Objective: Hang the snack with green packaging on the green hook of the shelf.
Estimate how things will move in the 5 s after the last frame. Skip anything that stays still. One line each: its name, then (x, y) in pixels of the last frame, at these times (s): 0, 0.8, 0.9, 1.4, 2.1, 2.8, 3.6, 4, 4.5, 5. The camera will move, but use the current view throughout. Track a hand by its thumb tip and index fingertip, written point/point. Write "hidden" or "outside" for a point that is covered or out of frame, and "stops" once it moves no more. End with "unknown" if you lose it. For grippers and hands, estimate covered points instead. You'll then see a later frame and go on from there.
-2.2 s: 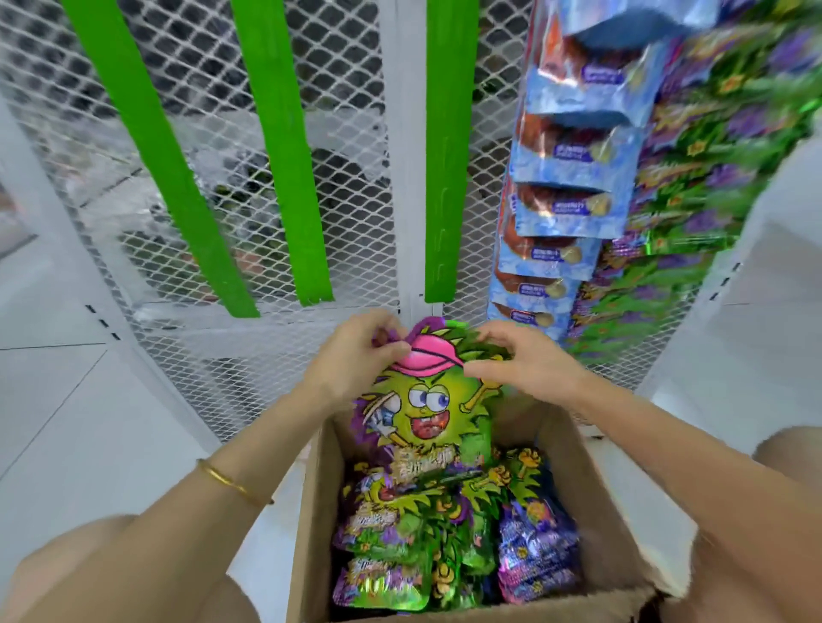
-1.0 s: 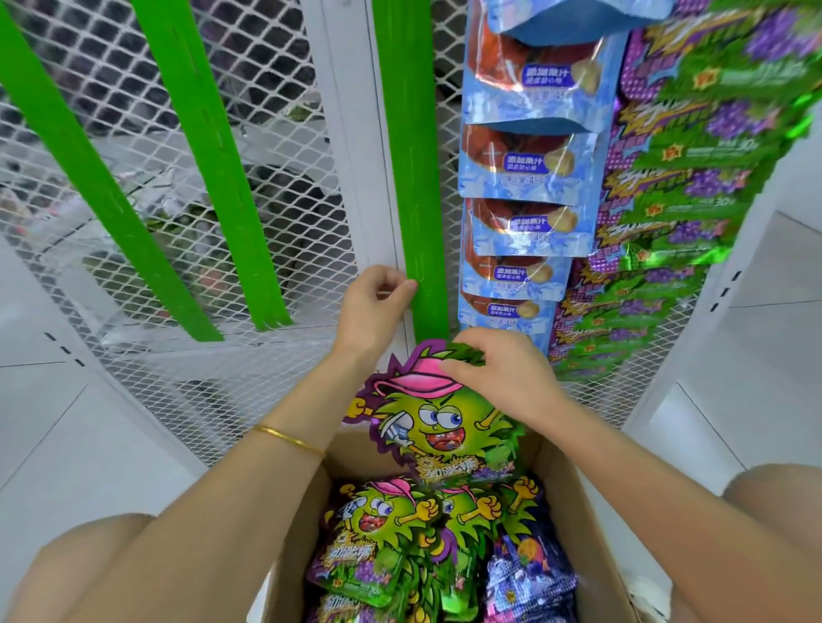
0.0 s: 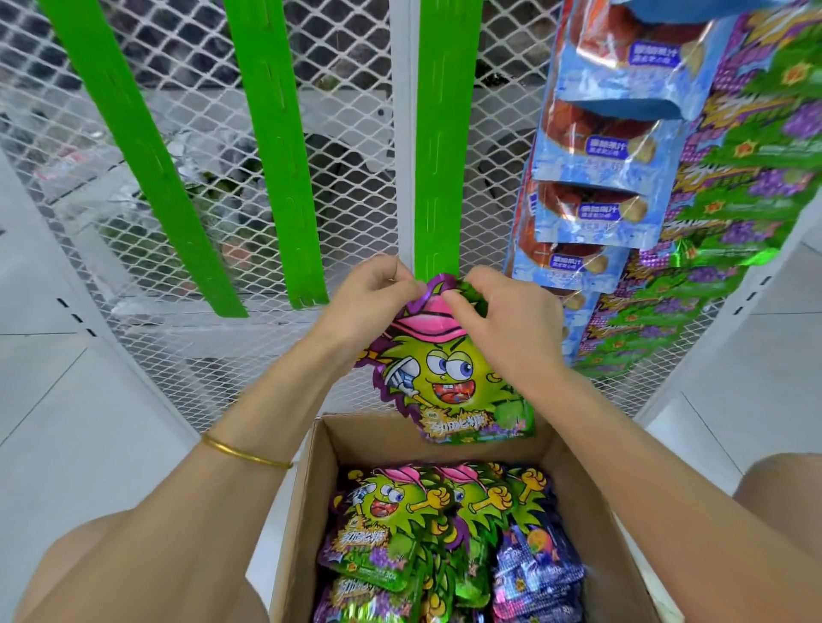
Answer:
green cartoon candy packet: (446, 369) (432, 367) (431, 372) (430, 336) (430, 336) (430, 336) hidden hidden hidden hidden
green cartoon candy packet: (384, 519) (384, 519) (384, 519) (380, 517) (390, 506) (460, 392) (452, 354) (443, 372) (435, 344) (430, 308)
left hand: (424, 283)/(415, 295) (415, 309)/(416, 312) (412, 317)/(418, 306) (347, 396)/(330, 362) (368, 449)/(356, 409) (427, 241)/(412, 224) (441, 231)/(438, 255) (436, 252)/(434, 251) (381, 341)/(373, 276) (346, 443)/(347, 406)
right hand: (444, 283)/(468, 296) (454, 336)/(471, 312) (473, 351)/(491, 316) (422, 504)/(448, 488) (434, 456)/(433, 443) (470, 330)/(469, 330) (462, 250)/(472, 241) (453, 284)/(465, 276) (491, 354)/(494, 324) (397, 524)/(436, 490)

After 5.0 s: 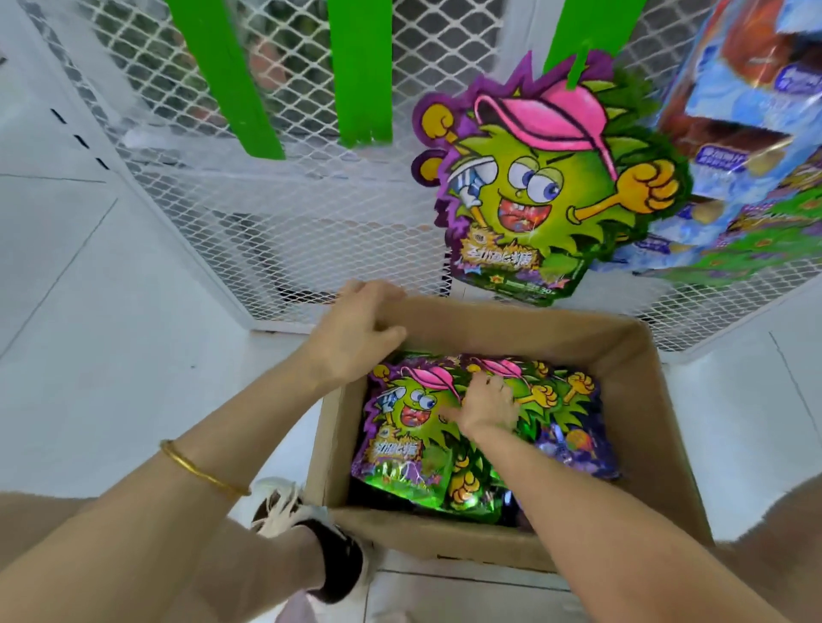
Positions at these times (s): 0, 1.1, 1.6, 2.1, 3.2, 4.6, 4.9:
green cartoon candy packet: (414, 424) (613, 269) (637, 119) (604, 162) (552, 108) stops
green cartoon candy packet: hidden (494, 440) (494, 440) (494, 440) (427, 406) (520, 326) (656, 229)
left hand: (398, 323)/(401, 284) outside outside outside (424, 319)/(424, 278) (461, 315)/(468, 290) outside
right hand: (436, 406)/(478, 380) (630, 161)/(613, 153) outside outside (438, 410)/(481, 391) (608, 284)/(606, 267) (721, 64)/(696, 55)

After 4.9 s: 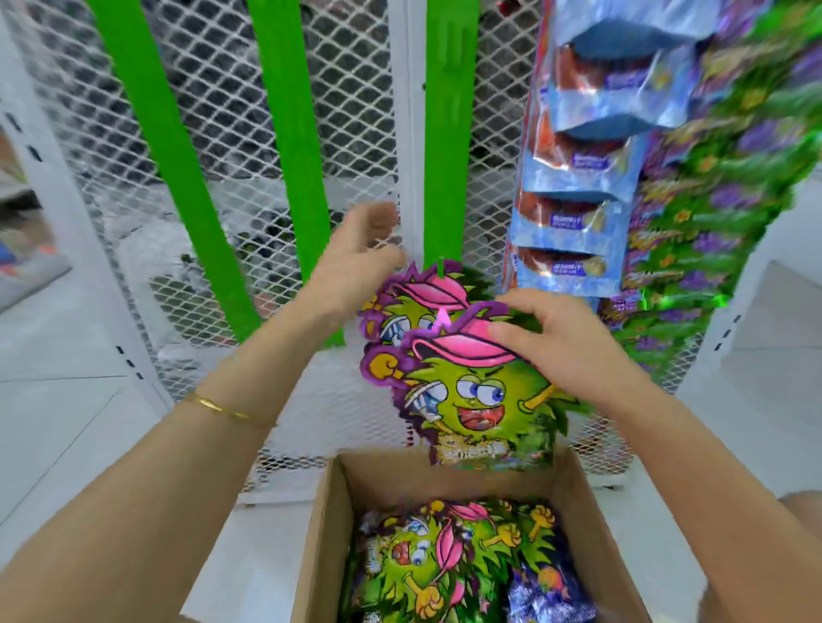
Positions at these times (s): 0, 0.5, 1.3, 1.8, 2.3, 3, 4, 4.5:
green cartoon candy packet: (478, 396) (454, 309) (442, 334) (447, 333) (432, 318) (440, 294) stops
green cartoon candy packet: (414, 552) (414, 552) (414, 552) (414, 552) (414, 552) (409, 553) (456, 408) (448, 239)
left hand: (407, 254)/(402, 209) (453, 186)/(445, 204) (442, 222)/(435, 215) (415, 262)/(423, 224) (399, 275)/(396, 211) (383, 470)/(391, 433) (430, 329)/(422, 327) (443, 102)/(436, 117)
right hand: (477, 324)/(472, 317) (462, 208)/(476, 203) (449, 239)/(468, 230) (459, 254)/(474, 228) (496, 312)/(492, 263) (427, 558)/(463, 529) (468, 342)/(465, 332) (461, 151)/(463, 142)

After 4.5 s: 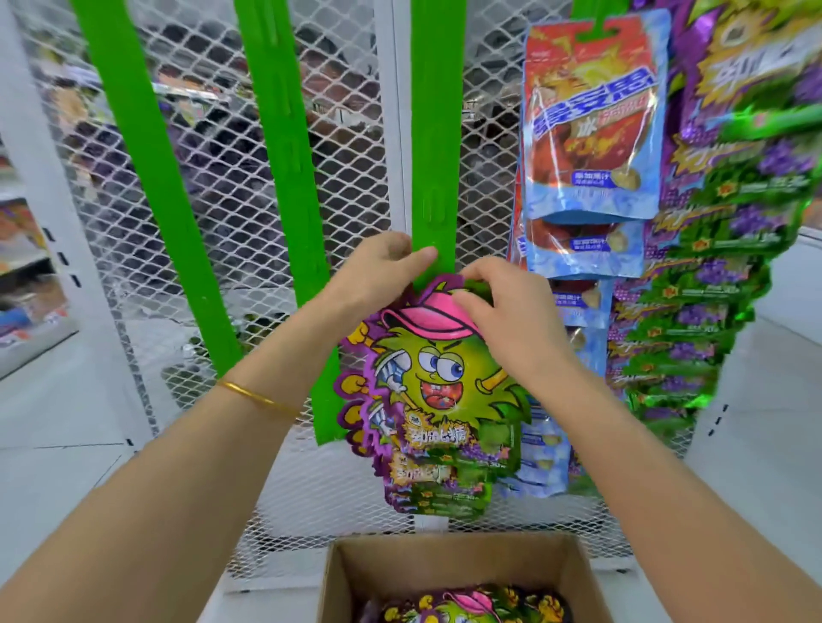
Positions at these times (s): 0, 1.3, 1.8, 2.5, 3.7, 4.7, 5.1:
green cartoon candy packet: (441, 375) (428, 384) (428, 401) (428, 401) (428, 401) hidden hidden
green cartoon candy packet: outside outside outside outside (443, 328) (433, 351) (465, 395)
left hand: (435, 244)/(429, 252) (399, 402)/(386, 342) (381, 596)/(381, 551) (415, 594)/(415, 568) (441, 200)/(437, 208) (403, 320)/(392, 252) (395, 619)/(384, 559)
right hand: (451, 288)/(453, 276) (474, 427)/(460, 393) outside (434, 604)/(433, 587) (447, 222)/(465, 219) (471, 310)/(468, 274) outside/(443, 596)

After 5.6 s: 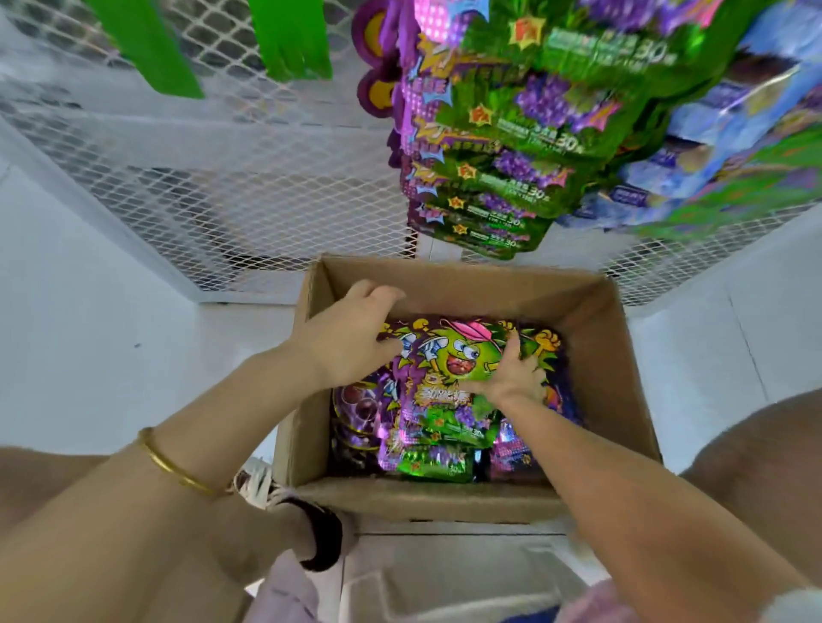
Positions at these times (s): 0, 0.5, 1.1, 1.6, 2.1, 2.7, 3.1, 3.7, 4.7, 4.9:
green cartoon candy packet: (450, 372) (457, 377) (451, 370) (473, 345) hidden hidden hidden hidden hidden hidden
left hand: (403, 336)/(403, 284) (417, 339)/(419, 293) (414, 323)/(400, 259) (431, 253)/(442, 260) unknown
right hand: (457, 385)/(520, 333) (452, 390)/(519, 337) (504, 349)/(498, 329) (540, 286)/(531, 243) unknown

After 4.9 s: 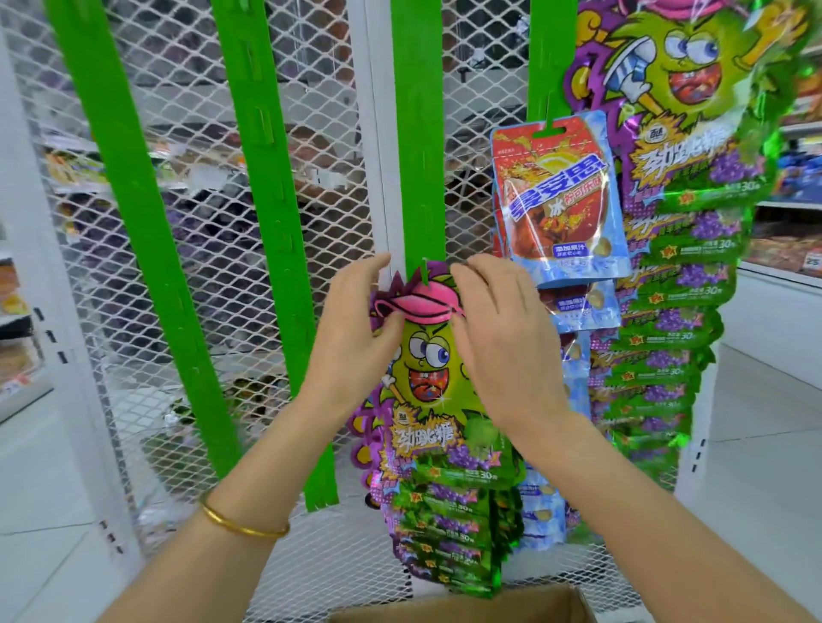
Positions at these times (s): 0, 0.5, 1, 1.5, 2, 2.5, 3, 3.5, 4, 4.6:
green cartoon candy packet: (429, 370) (440, 444) stops
green cartoon candy packet: hidden outside outside outside outside (443, 604) (460, 330) (437, 277) (429, 292) (431, 324)
left hand: (397, 310)/(388, 253) outside outside outside outside (407, 514)/(406, 516) (407, 204)/(397, 184) (413, 172)/(421, 188) (410, 168)/(413, 198) (398, 262)/(397, 216)
right hand: (465, 301)/(463, 268) outside/(474, 622) outside outside outside (445, 505)/(454, 495) (450, 240)/(449, 240) (432, 177)/(441, 174) (426, 201)/(440, 195) (438, 231)/(444, 203)

